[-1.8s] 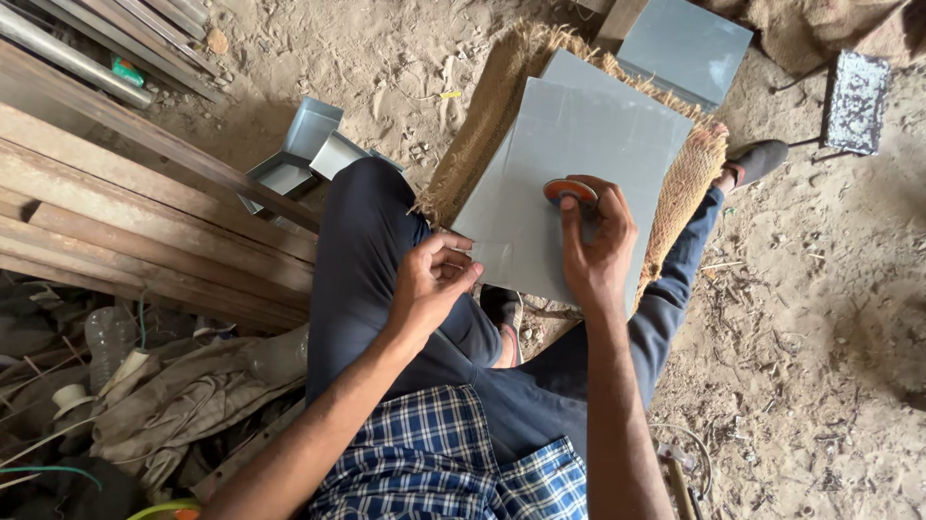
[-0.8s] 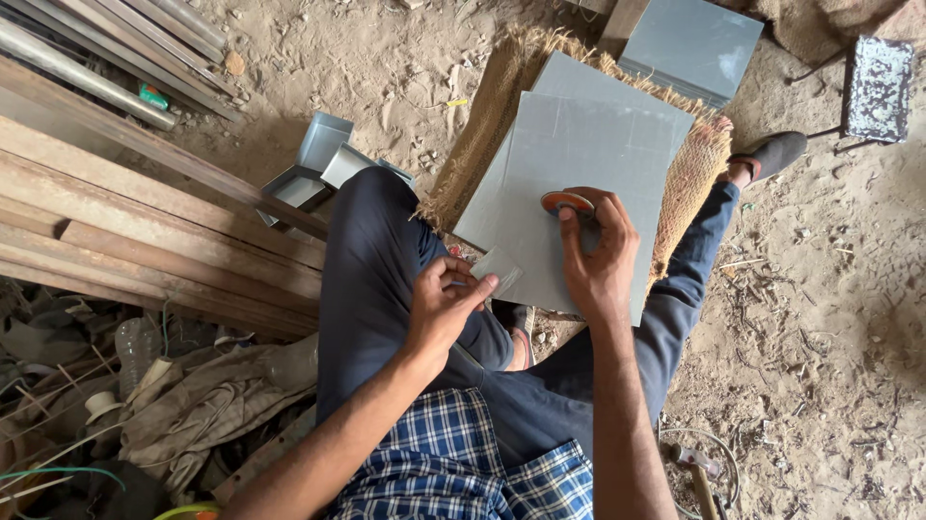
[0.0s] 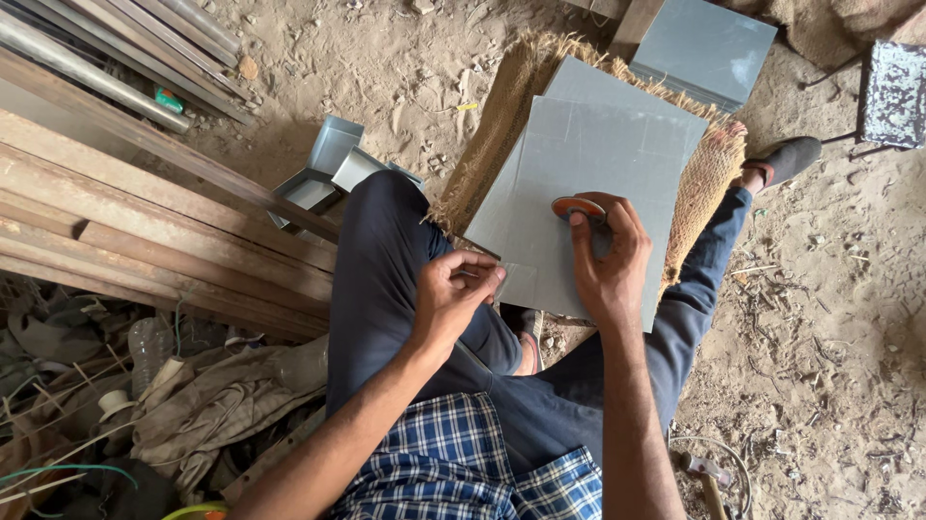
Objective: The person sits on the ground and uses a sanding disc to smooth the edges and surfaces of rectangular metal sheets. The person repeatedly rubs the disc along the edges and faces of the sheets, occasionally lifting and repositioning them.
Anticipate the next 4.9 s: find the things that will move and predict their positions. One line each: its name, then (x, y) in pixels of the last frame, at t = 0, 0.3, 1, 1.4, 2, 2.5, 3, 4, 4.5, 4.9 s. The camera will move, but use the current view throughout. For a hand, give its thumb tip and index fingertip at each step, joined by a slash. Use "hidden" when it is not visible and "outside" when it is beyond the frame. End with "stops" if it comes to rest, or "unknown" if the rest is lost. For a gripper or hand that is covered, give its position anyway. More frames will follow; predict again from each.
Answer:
small square metal piece: (517, 283) (518, 281) (505, 268) (507, 276) (514, 279) (518, 278) (516, 277) (518, 285) (520, 279) (531, 236)
left hand: (503, 272)/(499, 267) (507, 277)/(500, 270) (500, 277)/(496, 262) (501, 280)/(491, 258) (503, 280)/(497, 267) (502, 275)/(499, 265) (500, 275)/(499, 265) (517, 287)/(494, 278) (536, 357)/(525, 290) (540, 291)/(538, 237)
right hand: (574, 211)/(574, 206) (576, 210)/(573, 205) (578, 209)/(580, 202) (575, 207)/(570, 200) (575, 207)/(574, 201) (575, 207)/(571, 201) (574, 206)/(572, 201) (580, 214)/(577, 208) (594, 209)/(586, 201) (596, 212)/(592, 204)

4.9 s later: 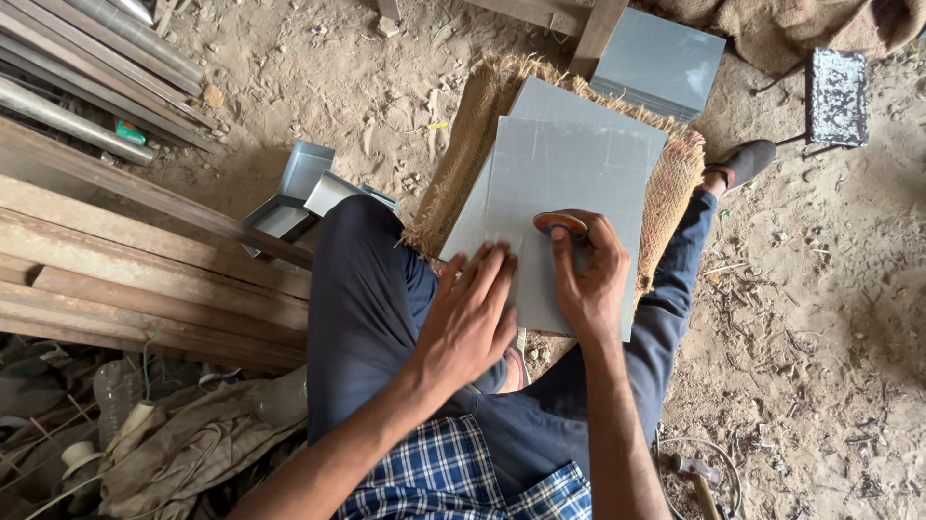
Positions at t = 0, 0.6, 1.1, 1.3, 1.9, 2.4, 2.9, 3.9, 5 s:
small square metal piece: (501, 254) (513, 178) (513, 176) (512, 175) (514, 171) (514, 171) (514, 171) (513, 172) (507, 226)
left hand: (515, 307)/(507, 255) (533, 238)/(517, 182) (535, 239)/(515, 180) (534, 238)/(516, 180) (533, 238)/(518, 182) (534, 236)/(516, 181) (533, 238)/(515, 182) (527, 243)/(514, 173) (510, 300)/(506, 233)

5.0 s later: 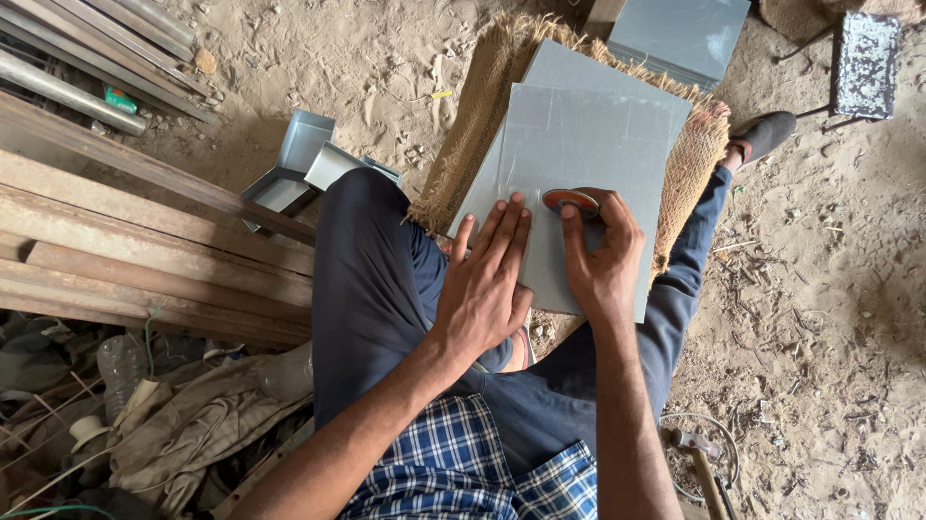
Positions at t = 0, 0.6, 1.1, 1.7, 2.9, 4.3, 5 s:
orange sanding disc: (570, 202) (566, 201) (566, 198) (569, 200) (563, 195) (563, 186) (554, 255)
large scribed metal sheet: (576, 201) (576, 201) (576, 201) (576, 201) (576, 201) (576, 201) (529, 171)
small square metal piece: (519, 205) (512, 226) (510, 249) (507, 267) (498, 278) (497, 270) (495, 264)
left hand: (521, 283)/(519, 213) (515, 302)/(515, 231) (512, 326)/(512, 259) (500, 324)/(487, 258) (494, 307)/(498, 259) (495, 295)/(479, 259) (495, 288)/(478, 251)
right hand: (568, 205)/(564, 197) (566, 202)/(564, 195) (563, 201)/(561, 195) (569, 201)/(568, 197) (563, 198)/(563, 192) (562, 190)/(564, 188) (548, 258)/(546, 258)

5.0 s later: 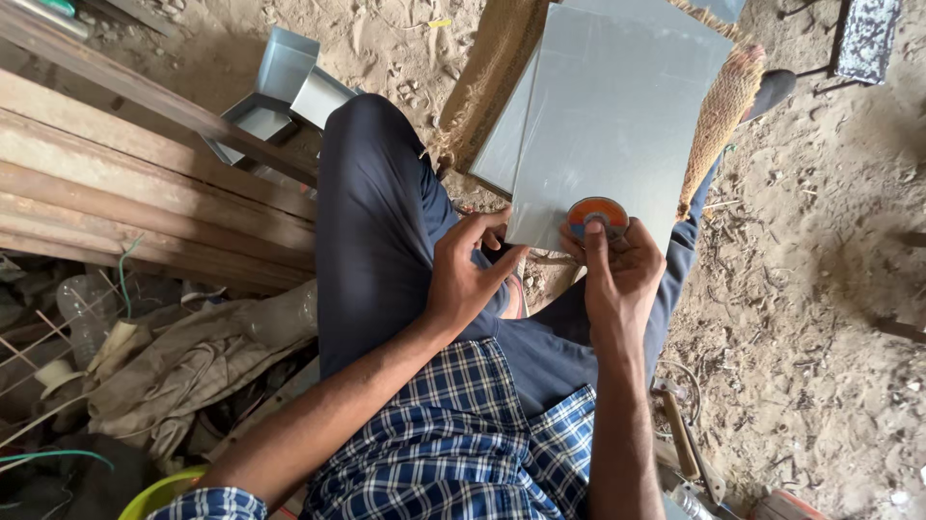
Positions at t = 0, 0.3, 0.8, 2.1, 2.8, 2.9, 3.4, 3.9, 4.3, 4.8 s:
orange sanding disc: (596, 221) (580, 218) (566, 239) (556, 245) (568, 236) (569, 236) (573, 230) (592, 225) (589, 228) (582, 228)
left hand: (526, 251)/(512, 210) (525, 253)/(510, 211) (518, 250)/(495, 198) (517, 247)/(507, 209) (515, 245)/(505, 206) (516, 246)/(506, 207) (518, 246)/(507, 215) (510, 244)/(503, 225) (511, 242)/(500, 228) (520, 244)/(512, 203)
right hand: (591, 223)/(585, 223) (576, 218)/(571, 220) (566, 241)/(568, 236) (553, 246)/(559, 218) (563, 236)/(566, 213) (564, 234)/(566, 215) (569, 231)/(570, 218) (587, 229)/(578, 218) (583, 230)/(579, 217) (577, 231)/(575, 217)

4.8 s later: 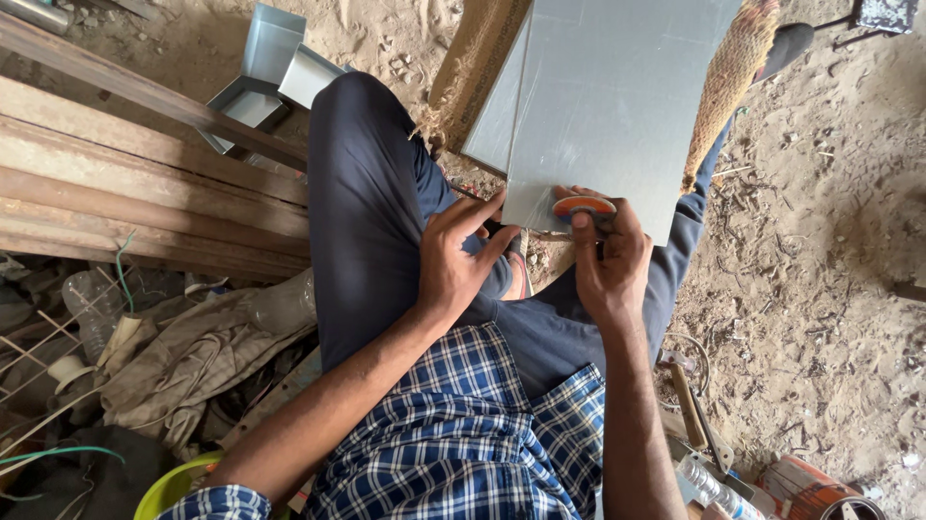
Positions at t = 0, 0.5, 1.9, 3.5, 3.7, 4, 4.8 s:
orange sanding disc: (583, 209) (578, 212) (604, 207) (584, 249) (606, 272) (619, 273) (598, 236)
large scribed metal sheet: (609, 101) (611, 99) (613, 117) (588, 117) (609, 124) (627, 125) (625, 119)
small square metal piece: (527, 205) (525, 204) (524, 207) (518, 211) (534, 222) (542, 223) (545, 221)
left hand: (518, 229)/(508, 186) (518, 229)/(509, 188) (532, 207)/(529, 219) (530, 228)/(514, 247) (537, 238)/(533, 235) (551, 224)/(534, 254) (556, 224)/(545, 250)
right hand: (577, 213)/(576, 199) (570, 212)/(576, 203) (597, 210)/(624, 174) (573, 275)/(599, 236) (597, 308)/(627, 260) (614, 279)/(613, 293) (594, 228)/(603, 275)

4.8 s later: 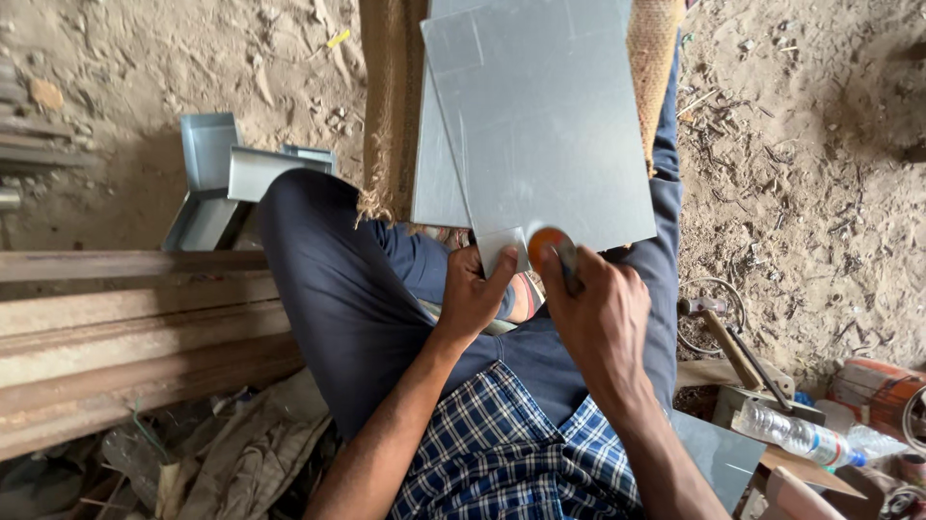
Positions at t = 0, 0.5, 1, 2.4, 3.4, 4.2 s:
orange sanding disc: (551, 253) (548, 230) (540, 221) (546, 256) (535, 235) (576, 278)
large scribed metal sheet: (535, 130) (548, 125) (542, 130) (545, 127) (536, 124) (540, 162)
small square metal piece: (502, 250) (500, 250) (501, 249) (504, 247) (500, 248) (468, 255)
left hand: (513, 249)/(513, 276) (514, 249)/(513, 275) (514, 247)/(510, 273) (514, 247)/(515, 270) (510, 246)/(514, 265) (479, 255)/(448, 229)
right hand: (544, 249)/(571, 287) (543, 230)/(565, 273) (535, 222)/(560, 263) (539, 251)/(561, 289) (527, 227)/(546, 264) (584, 274)/(595, 231)

